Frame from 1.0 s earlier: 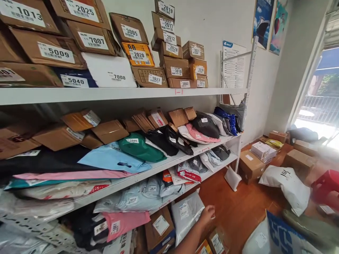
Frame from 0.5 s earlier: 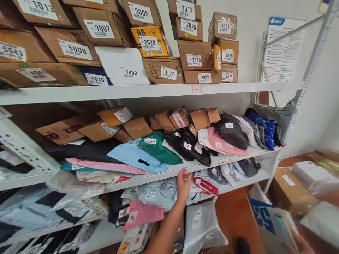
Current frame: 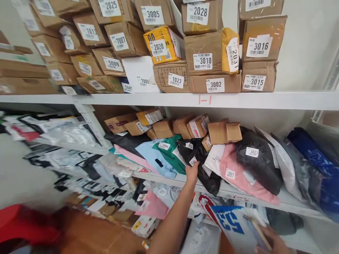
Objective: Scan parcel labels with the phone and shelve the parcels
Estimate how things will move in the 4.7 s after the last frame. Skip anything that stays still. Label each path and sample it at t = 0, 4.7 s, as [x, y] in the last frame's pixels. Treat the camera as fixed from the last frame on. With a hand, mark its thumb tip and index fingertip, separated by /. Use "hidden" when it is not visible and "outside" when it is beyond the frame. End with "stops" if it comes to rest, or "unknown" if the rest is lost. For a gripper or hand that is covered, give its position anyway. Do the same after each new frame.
black plastic mailer bag: [203, 169] outside
left hand: [199, 161]/[197, 159] outside

